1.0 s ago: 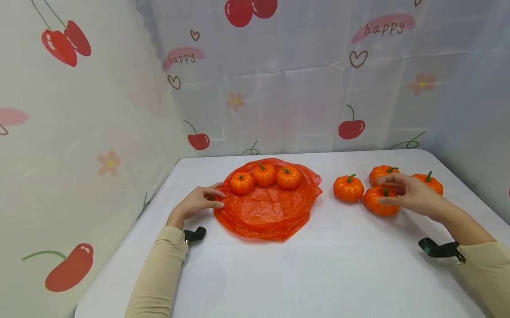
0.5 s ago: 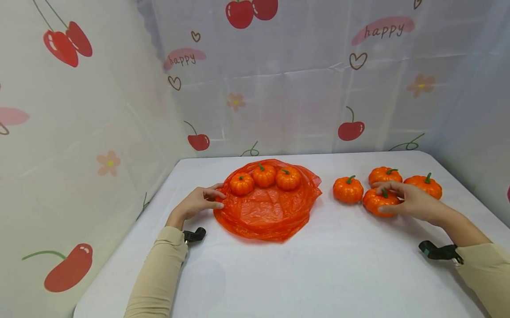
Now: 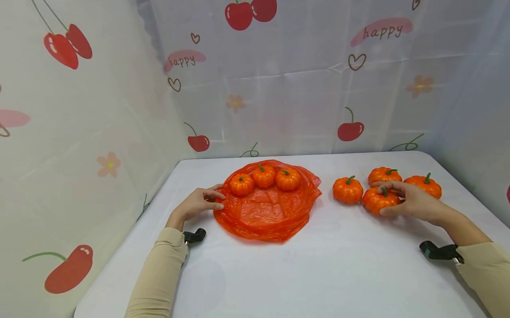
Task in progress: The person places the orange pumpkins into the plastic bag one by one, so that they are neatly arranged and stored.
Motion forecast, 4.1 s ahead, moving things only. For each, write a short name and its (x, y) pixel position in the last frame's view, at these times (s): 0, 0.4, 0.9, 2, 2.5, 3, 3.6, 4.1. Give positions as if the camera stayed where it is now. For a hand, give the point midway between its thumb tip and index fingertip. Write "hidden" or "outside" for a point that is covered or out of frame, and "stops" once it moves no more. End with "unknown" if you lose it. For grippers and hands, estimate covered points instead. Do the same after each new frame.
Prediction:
orange toy pumpkin: (381, 201) (379, 189) (360, 177) (299, 166) (270, 172) (253, 179) (251, 188) (251, 195)
right hand: (378, 201) (376, 190) (357, 178) (299, 168) (274, 173) (257, 181) (251, 190) (252, 195)

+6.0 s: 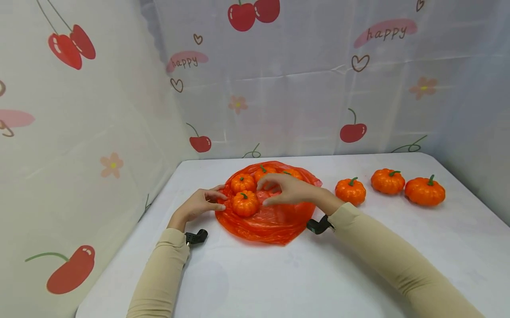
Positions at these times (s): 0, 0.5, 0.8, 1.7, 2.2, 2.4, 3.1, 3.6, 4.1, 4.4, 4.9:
orange toy pumpkin: (351, 192) (351, 192) (351, 192) (351, 192) (351, 192) (351, 192) (349, 194) (349, 192) (341, 180) (330, 179) (309, 170)
right hand: (263, 197) (286, 191) (306, 190) (343, 182) (349, 181) (349, 183) (350, 191) (350, 190) (343, 179) (332, 178) (311, 171)

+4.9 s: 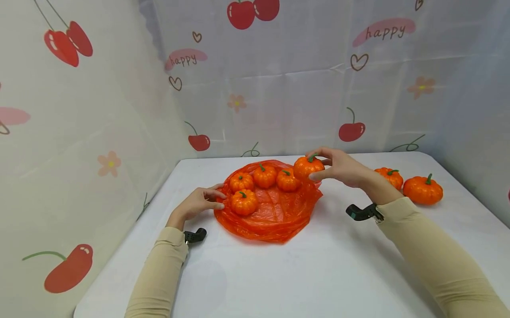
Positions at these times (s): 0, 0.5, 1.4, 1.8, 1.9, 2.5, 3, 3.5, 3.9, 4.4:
orange toy pumpkin: (308, 169) (285, 175) (268, 186) (267, 189) (267, 190) stops
right hand: (311, 169) (285, 175) (267, 188) (266, 191) (266, 191) (267, 189) (281, 181) (306, 173) (322, 177) (352, 177)

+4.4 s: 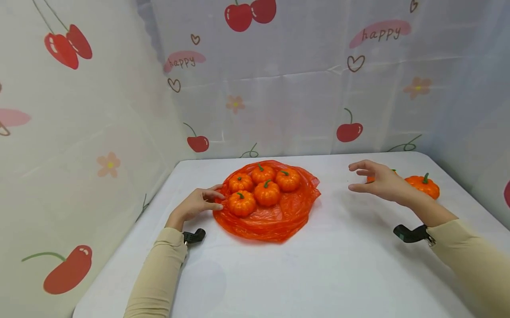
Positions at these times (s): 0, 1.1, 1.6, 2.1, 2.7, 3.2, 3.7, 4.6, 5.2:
large orange toy pumpkin: (422, 188) (422, 188) (422, 188) (420, 189) (415, 176) (386, 170) (354, 174) (307, 179) (294, 187)
right hand: (350, 178) (421, 170) (414, 180) (415, 184) (413, 175) (386, 169) (354, 173) (305, 177) (292, 186)

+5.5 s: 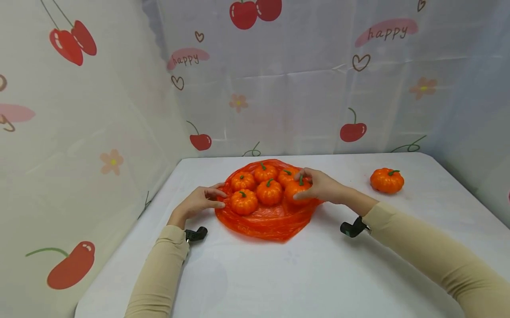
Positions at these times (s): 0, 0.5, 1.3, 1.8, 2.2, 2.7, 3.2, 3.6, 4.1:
right hand: (297, 189) (296, 194) (317, 175) (339, 169) (356, 164) (379, 161) (385, 171) (384, 176) (385, 178)

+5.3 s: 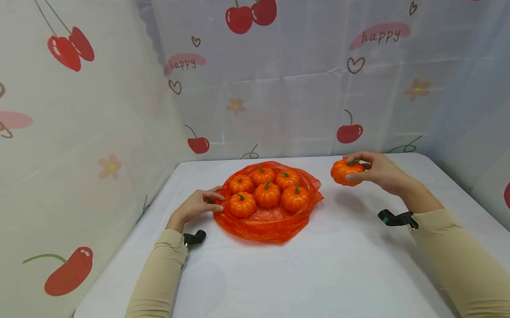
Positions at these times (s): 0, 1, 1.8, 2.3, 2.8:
orange toy pumpkin: (347, 172) (300, 183) (272, 203) (268, 208) (268, 212)
right hand: (347, 170) (300, 183) (272, 203) (268, 209) (267, 215)

